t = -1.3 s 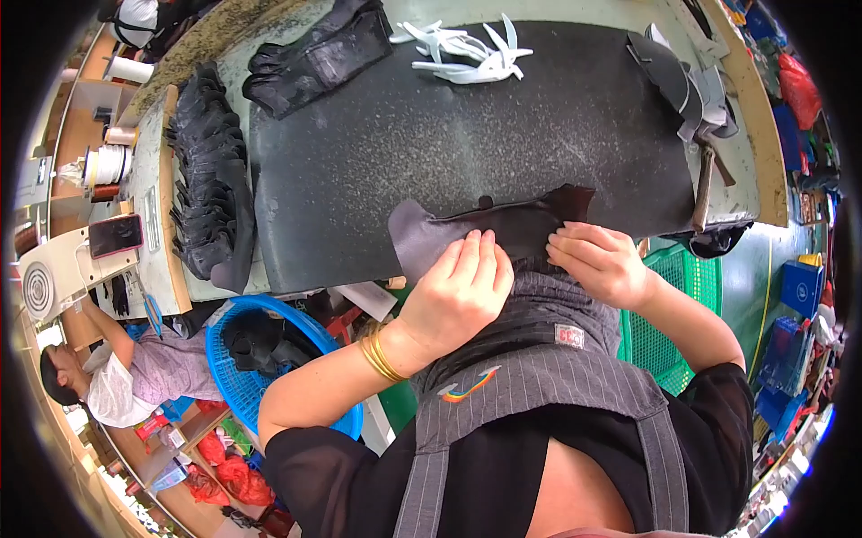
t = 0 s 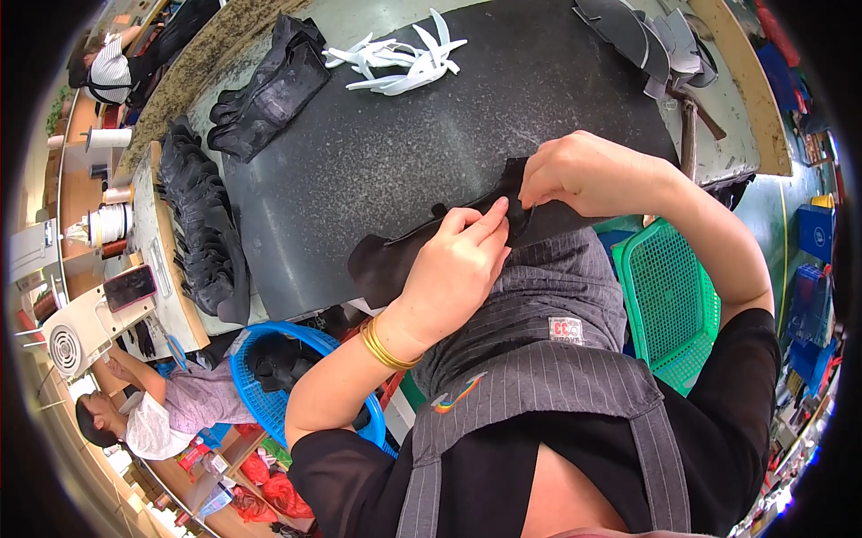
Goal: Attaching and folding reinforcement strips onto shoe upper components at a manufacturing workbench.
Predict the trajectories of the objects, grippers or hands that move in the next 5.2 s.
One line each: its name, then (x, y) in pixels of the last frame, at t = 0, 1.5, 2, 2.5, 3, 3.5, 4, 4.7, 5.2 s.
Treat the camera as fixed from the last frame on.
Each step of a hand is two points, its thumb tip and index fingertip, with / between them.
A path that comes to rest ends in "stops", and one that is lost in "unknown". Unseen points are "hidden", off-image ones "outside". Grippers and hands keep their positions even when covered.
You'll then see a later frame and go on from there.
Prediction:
black leather shoe upper: (451, 235) (448, 232) (451, 226) (458, 233) (353, 223) (220, 265) stops
black leather shoe upper: (276, 102) (276, 102) (276, 102) (276, 102) (276, 102) (275, 93) (282, 145) (420, 188) (404, 191)
grey half-moon reinforcement piece: (622, 34) (622, 34) (622, 34) (622, 34) (622, 34) (622, 34) (622, 34) (614, 20) (572, 40)
left hand: (500, 254)/(504, 227) (483, 228)/(478, 220) (494, 248)/(495, 231) (471, 280)/(494, 250) (388, 259)/(394, 231) (286, 118)/(283, 73) (304, 147)/(299, 117) (488, 251)/(443, 188) (599, 82)/(566, 45)
right hand: (544, 204)/(529, 202) (520, 242)/(522, 210) (534, 235)/(519, 213) (565, 262)/(542, 229) (560, 181)/(541, 148) (414, 85)/(369, 48) (288, 128)/(299, 109) (626, 40)/(639, 16) (608, 72)/(595, 45)

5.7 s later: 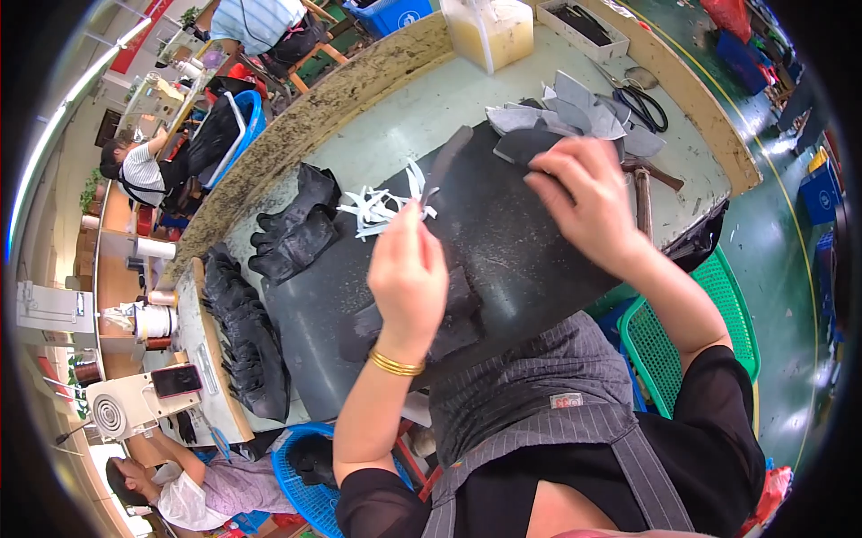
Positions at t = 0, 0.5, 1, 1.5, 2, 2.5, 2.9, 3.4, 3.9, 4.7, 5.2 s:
black leather shoe upper: (415, 320) (415, 320) (415, 320) (415, 320) (415, 320) (415, 320) (415, 320) (417, 308) (439, 310) (438, 315) (452, 314)
grey half-moon reinforcement piece: (444, 164) (459, 227) (487, 383) (428, 334) (435, 338) (431, 340) (431, 338) (434, 297) (456, 338) (456, 329) (476, 344)
left hand: (417, 228)/(412, 198) (449, 259)/(448, 246) (459, 395)/(461, 372) (393, 348)/(385, 337) (402, 355)/(401, 345) (396, 355)/(395, 345) (402, 361)/(398, 344) (419, 343)/(409, 309) (451, 372)/(446, 342) (452, 362)/(436, 338) (448, 377)/(456, 343)
right hand: (536, 182)/(535, 160) (484, 228)/(481, 226) (484, 405)/(473, 379) (429, 333)/(440, 320) (434, 339)/(440, 324) (433, 340)/(442, 326) (434, 339)/(438, 325) (455, 339)/(429, 311) (482, 353)/(458, 336) (480, 348)/(458, 331) (516, 358)/(510, 345)

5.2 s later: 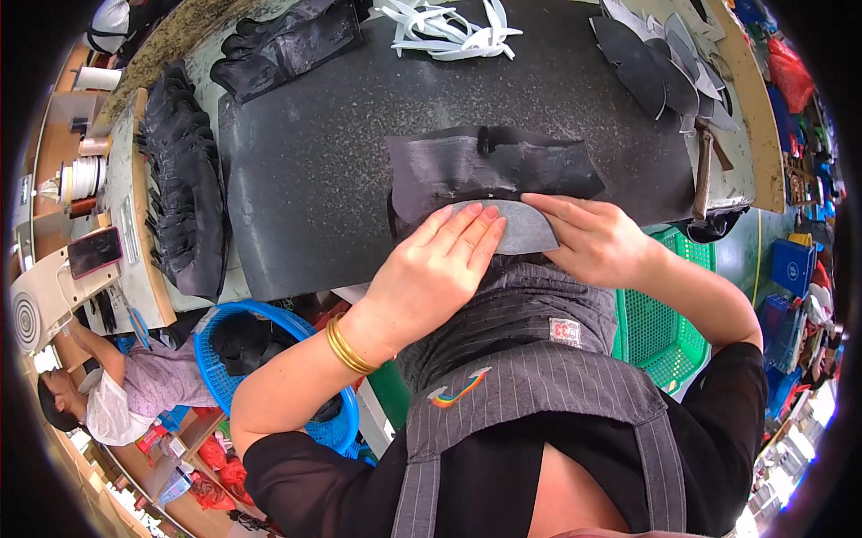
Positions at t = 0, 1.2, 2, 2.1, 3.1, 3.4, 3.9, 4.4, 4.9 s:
black leather shoe upper: (490, 182) (451, 188) (508, 182) (508, 182) (512, 193) (512, 193) (506, 189) (497, 189) (497, 187)
grey half-moon reinforcement piece: (509, 227) hidden (466, 213) (466, 213) (503, 249) (512, 246) (535, 231) (546, 226) (545, 232)
thin white strip: hidden hidden (634, 40) (658, 54) (511, 225) (514, 221) (517, 209) stops
left hand: (469, 261)/(495, 218) (411, 232)/(406, 204) (455, 98)/(464, 65) (434, 132)/(458, 96) (482, 281)/(485, 246) (485, 277)/(488, 251) (535, 285)/(512, 219) (527, 271)/(514, 210) (514, 267)/(510, 213)
right hand: (555, 258)/(552, 242) (468, 186)/(449, 145) (608, 35)/(596, 23) (635, 52)/(623, 38) (503, 230)/(504, 219) (523, 226)/(523, 217) (539, 204)/(545, 193) (548, 190)/(566, 184) (534, 205)/(526, 149)

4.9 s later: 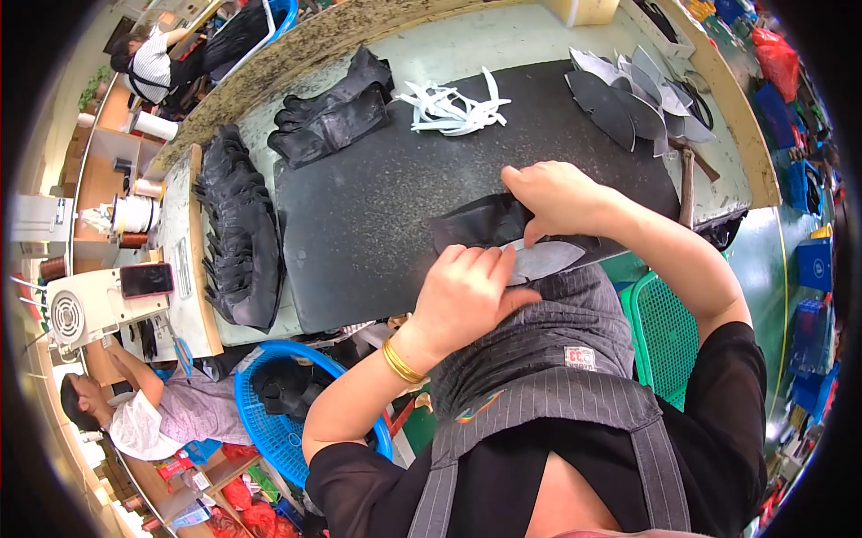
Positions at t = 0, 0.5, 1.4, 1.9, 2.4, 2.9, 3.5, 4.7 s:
black leather shoe upper: (498, 231) (513, 259) (510, 259) (513, 259) (515, 262) (509, 266) (523, 264) (503, 267)
left hand: (517, 296)/(508, 251) (488, 269)/(488, 248) (481, 278)/(490, 250) (484, 286)/(508, 266) (504, 304)/(510, 283) (540, 285)/(534, 266) (539, 286)/(539, 269) (537, 279)/(552, 235)
right hand: (533, 244)/(520, 197) (541, 270)/(529, 237) (543, 285)/(525, 251) (545, 289)/(528, 270) (545, 304)/(529, 281) (584, 253)/(593, 241) (566, 209)/(569, 232) (565, 226)/(585, 229)

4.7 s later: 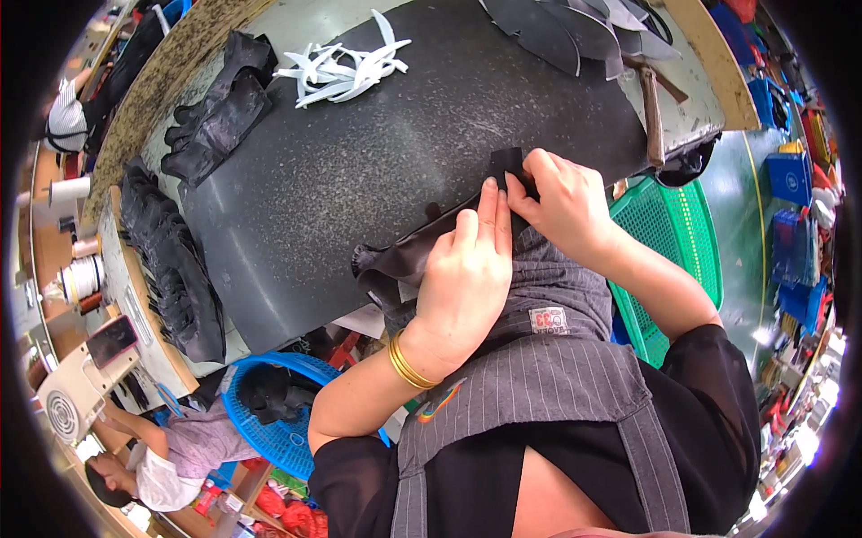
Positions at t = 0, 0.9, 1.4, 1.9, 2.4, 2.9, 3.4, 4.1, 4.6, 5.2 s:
black leather shoe upper: (442, 239) (440, 231) (417, 222) (440, 219) (437, 220) (431, 221) (441, 219) (434, 222) (446, 224) (439, 231)
left hand: (483, 247)/(493, 193) (357, 291)/(367, 264) (438, 273)/(404, 243) (339, 229)/(367, 231) (371, 213)/(366, 238) (381, 225)/(371, 233) (365, 233)/(356, 223) (415, 287)/(409, 238) (447, 271)/(445, 251) (439, 275)/(447, 261)
right hand: (508, 178)/(533, 178) (440, 325)/(416, 237) (414, 215)/(428, 208) (434, 267)/(420, 250) (423, 274)/(418, 256) (426, 274)/(421, 262) (431, 267)/(403, 235) (457, 264)/(429, 240) (473, 259)/(467, 246) (494, 270)/(470, 248)

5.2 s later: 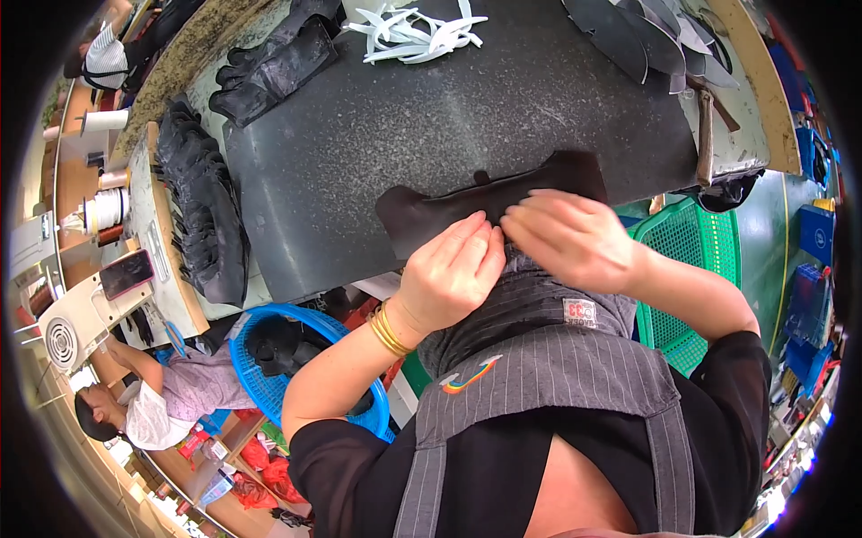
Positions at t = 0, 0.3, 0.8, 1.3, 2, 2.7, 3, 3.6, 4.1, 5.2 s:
black leather shoe upper: (488, 204) (498, 198) (484, 204) (217, 247) stops
black leather shoe upper: (276, 78) (276, 78) (276, 78) (276, 78) (304, 146) (451, 164) (430, 173) (430, 173) (430, 173) (439, 165)
grey half-moon reinforcement piece: (607, 35) (607, 35) (607, 35) (607, 35) (607, 35) (603, 23) (586, 6) (476, 186) (459, 209) (465, 182)
left hand: (482, 247)/(493, 234) (475, 240)/(486, 218) (484, 245)/(488, 221) (272, 135)/(257, 94) (279, 166)/(284, 132) (527, 209)/(508, 157) (559, 25)/outside (397, 211)/(394, 190) (405, 226)/(403, 214) (439, 224)/(448, 190)
right hand: (537, 253)/(518, 227) (529, 243)/(515, 223) (562, 226)/(545, 207) (478, 119)/(477, 102) (261, 78)/(289, 69) (603, 66)/(631, 30) (620, 14)/(584, 20) (473, 182)/(477, 173) (467, 204)/(478, 186) (496, 218)/(478, 196)

